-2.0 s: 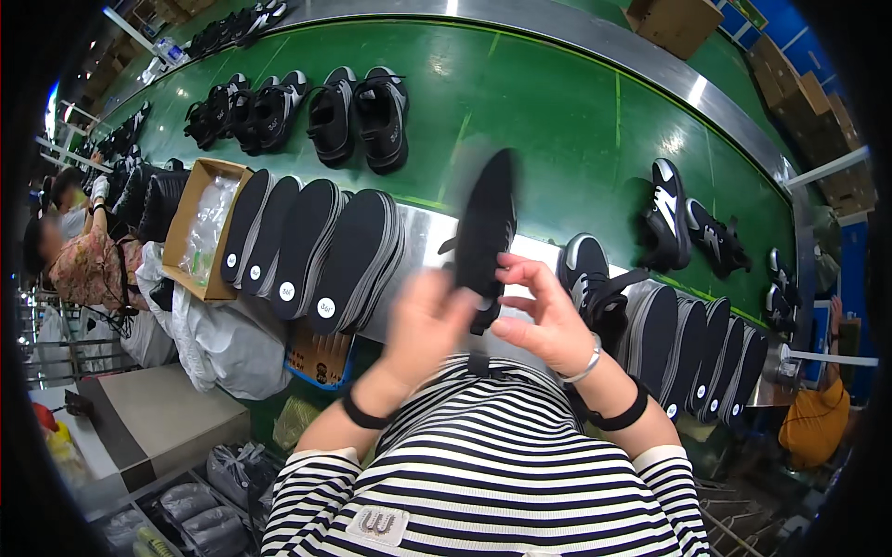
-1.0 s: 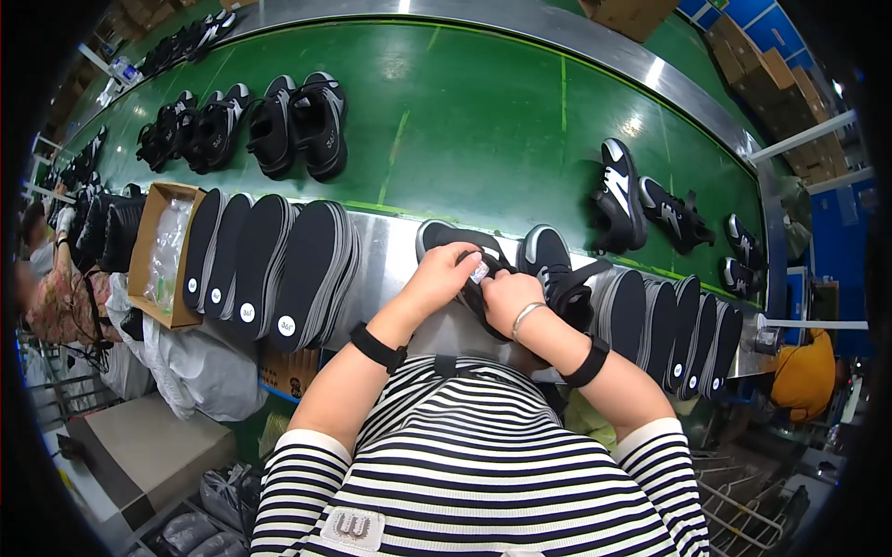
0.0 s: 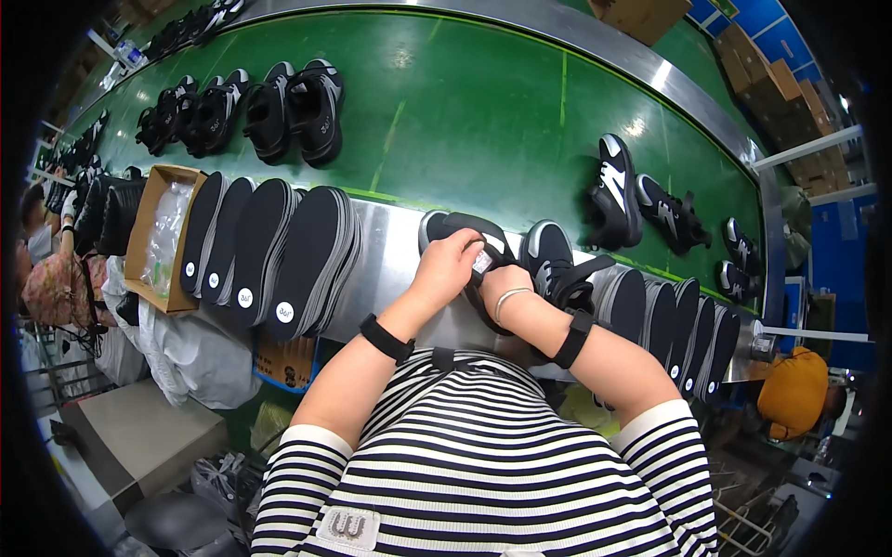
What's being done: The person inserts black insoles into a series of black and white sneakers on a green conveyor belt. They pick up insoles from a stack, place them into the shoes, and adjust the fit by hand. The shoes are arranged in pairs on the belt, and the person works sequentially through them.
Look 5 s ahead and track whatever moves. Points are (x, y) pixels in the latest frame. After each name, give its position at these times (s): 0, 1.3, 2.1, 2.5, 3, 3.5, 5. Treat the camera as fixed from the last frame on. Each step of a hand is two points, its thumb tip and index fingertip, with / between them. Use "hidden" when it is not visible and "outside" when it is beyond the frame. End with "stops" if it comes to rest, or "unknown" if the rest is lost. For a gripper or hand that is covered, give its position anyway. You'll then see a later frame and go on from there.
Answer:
black and white sneaker: (472, 262) (485, 266) (485, 266) (485, 266) (507, 263) (508, 235) (426, 130)
black and white sneaker: (555, 272) (555, 272) (555, 272) (555, 272) (555, 272) (558, 273) (468, 135)
black and white sneaker: (615, 191) (615, 191) (615, 191) (615, 191) (615, 191) (615, 191) (584, 193)
black and white sneaker: (672, 213) (672, 213) (672, 213) (672, 213) (672, 213) (672, 213) (625, 194)
left hand: (479, 245)/(476, 239) (517, 250)/(508, 243) (153, 253)/(145, 256) (450, 275)/(449, 259) (533, 325)/(541, 292) (521, 275)/(533, 233) (551, 287)/(517, 229)
right hand: (495, 304)/(495, 299) (558, 274)/(549, 281) (612, 318)/(608, 297) (611, 336)/(590, 296) (617, 340)/(618, 312) (583, 310)/(580, 295) (607, 234)/(609, 233)

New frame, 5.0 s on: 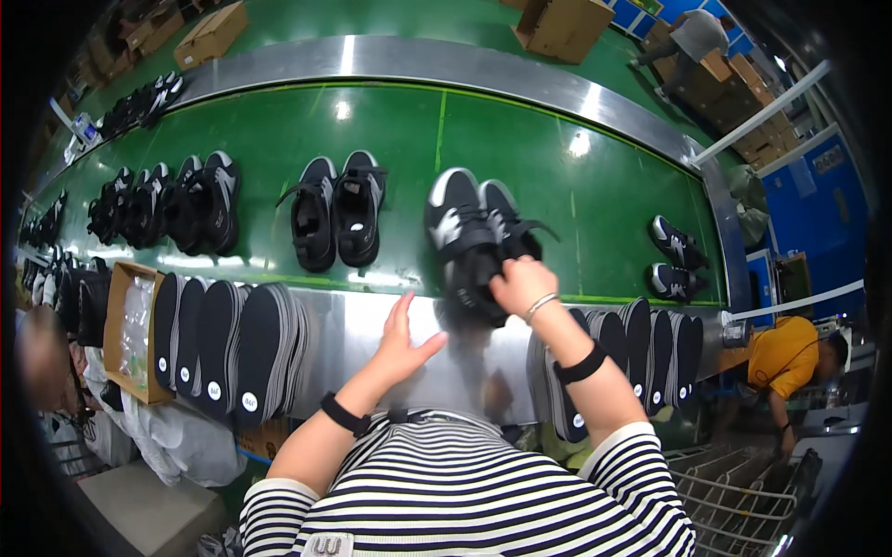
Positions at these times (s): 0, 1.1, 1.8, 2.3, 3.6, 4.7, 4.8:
black and white sneaker: (464, 244) (385, 329) stops
black and white sneaker: (510, 234) (446, 345) (453, 351) (441, 339) (454, 348) (463, 352) (462, 351)
black insole: hidden hidden hidden (263, 349) (284, 312) (488, 364) (490, 369)
left hand: (445, 344)/(407, 291) (445, 355)/(444, 330) (450, 334)/(445, 333) (486, 377)/(471, 346) (310, 361)/(266, 325) (481, 346)/(473, 335) (480, 345)/(473, 335)
right hand: (501, 279)/(507, 276) (463, 366)/(463, 337) (468, 350)/(467, 338) (491, 373)/(494, 372) (503, 369)/(507, 370) (492, 387)/(503, 375) (498, 393)/(510, 378)

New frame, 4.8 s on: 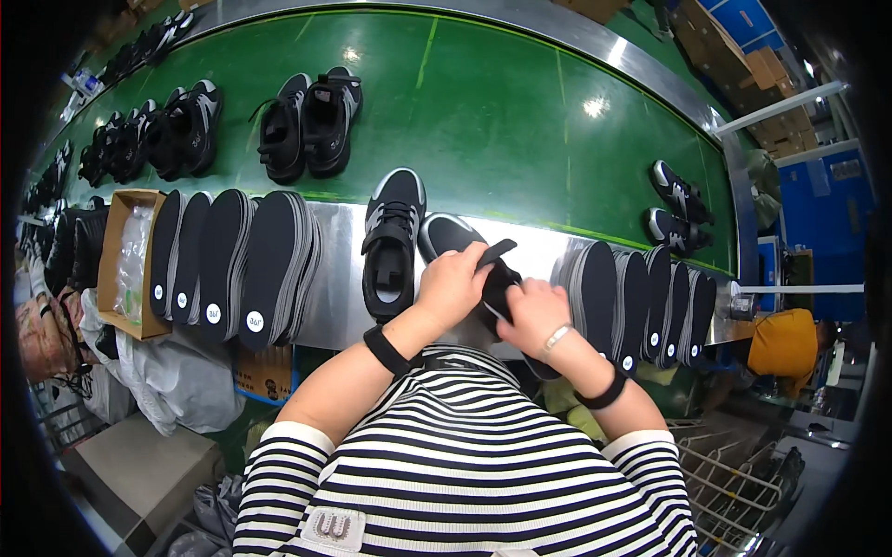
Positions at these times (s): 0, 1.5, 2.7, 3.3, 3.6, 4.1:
black and white sneaker: (392, 242) (392, 242) (392, 242) (406, 245) (423, 261) (424, 269)
black and white sneaker: (471, 272) (480, 274) (508, 268) (535, 268) stops
black insole: (223, 260) (223, 260) (211, 257) (495, 258) (452, 268) (484, 259)
left hand: (490, 266)/(482, 256) (495, 268)/(485, 257) (226, 286)/(181, 271) (400, 248)/(386, 219) (414, 259)/(399, 256) (455, 314)/(447, 273)
right hand: (505, 321)/(519, 305) (517, 340)/(513, 323) (529, 310)/(535, 298) (475, 273)/(496, 262) (442, 288)/(464, 261) (469, 287)/(488, 266)

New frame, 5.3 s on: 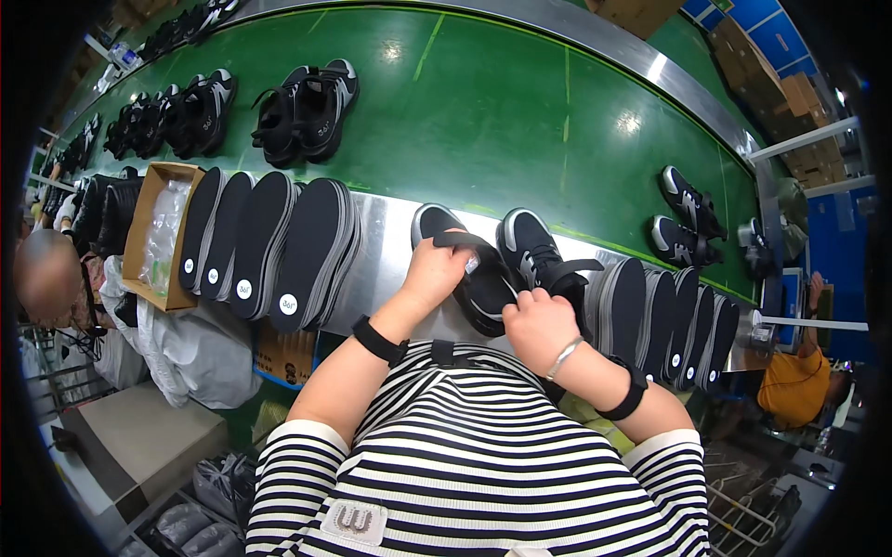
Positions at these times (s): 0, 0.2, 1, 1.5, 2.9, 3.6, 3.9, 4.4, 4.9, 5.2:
black and white sneaker: (466, 267) (462, 265) (470, 269) (475, 270) (472, 271) (475, 229) (481, 125) (458, 132) stops
black and white sneaker: (541, 267) (541, 267) (541, 267) (541, 267) (541, 267) (534, 263) (534, 158) (511, 153) stops
black insole: hidden hidden hidden hidden (571, 310) (523, 292) (542, 173) (558, 172) hidden hidden
black insole: (493, 292) (483, 279) (490, 295) (494, 304) (478, 302) hidden hidden hidden hidden hidden
left hand: (469, 247)/(470, 240) (472, 248)/(473, 241) (478, 246)/(480, 245) (480, 255)/(482, 248) (141, 236)/(117, 232) (508, 277)/(491, 232) (535, 175)/(538, 151) (595, 307)/(605, 294) (584, 313)/(592, 306) (534, 282)/(528, 266)
right hand: (514, 326)/(518, 318) (487, 306)/(486, 302) (507, 336)/(506, 320) (482, 296)/(480, 288) (613, 304)/(610, 286) (599, 312)/(583, 285) (609, 316)/(590, 283) (613, 311)/(596, 279) (598, 318)/(575, 300) (663, 247)/(660, 239)

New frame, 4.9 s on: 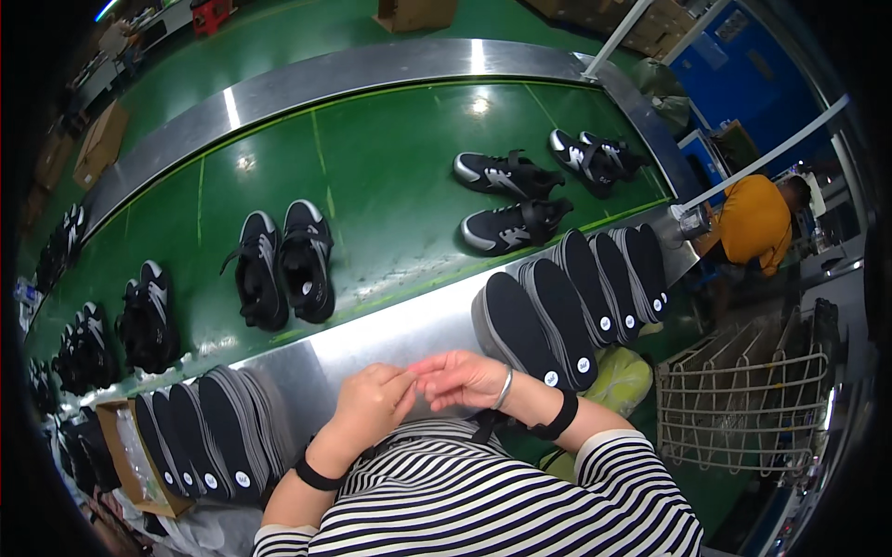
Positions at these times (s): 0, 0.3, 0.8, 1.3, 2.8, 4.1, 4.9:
black and white sneaker: (514, 226) (514, 226) (499, 233) (375, 308) (359, 356) stops
black and white sneaker: (507, 174) (507, 174) (497, 178) (421, 273) (393, 341) (412, 346) (430, 351)
black insole: hidden hidden hidden hidden (453, 331) (443, 350) (462, 348)
left hand: (411, 387)/(414, 377) (379, 367)/(367, 355) (389, 394)/(352, 353) (409, 360)/(347, 330) (457, 401)/(439, 364) (423, 331)/(414, 326) (441, 333)/(429, 324)
right hand: (429, 383)/(405, 374) (487, 250)/(480, 245) (535, 218)/(529, 212) (430, 332)/(438, 318) (450, 357)/(457, 332) (454, 366)/(456, 362) (487, 371)/(484, 366)

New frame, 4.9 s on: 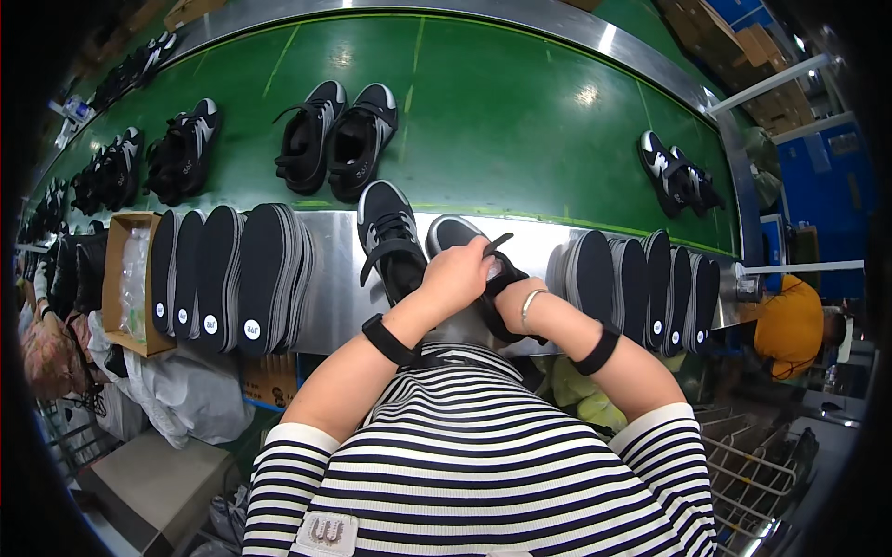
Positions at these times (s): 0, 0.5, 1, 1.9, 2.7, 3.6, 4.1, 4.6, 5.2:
black and white sneaker: (393, 246) (393, 246) (393, 246) (393, 246) (393, 246) (393, 246) (410, 252) (426, 248) (436, 258)
black and white sneaker: (477, 267) (482, 269) (494, 270) (691, 281) (482, 273) (554, 249) stops
black insole: (499, 288) (498, 294) (520, 297) (700, 315) hidden hidden hidden hidden hidden
black insole: (217, 273) (217, 273) (217, 273) (217, 273) (232, 270) (404, 243) (500, 262) (475, 279) (459, 271)
left hand: (489, 260)/(480, 248) (491, 261)/(482, 255) (485, 265)/(484, 256) (110, 271)/(106, 268) (237, 294)/(203, 281) (399, 282)/(392, 264) (430, 294)/(414, 257) (440, 236)/(432, 233) (430, 231)/(428, 240)
right hand: (514, 322)/(512, 316) (504, 336)/(493, 297) (493, 272)/(490, 289) unknown

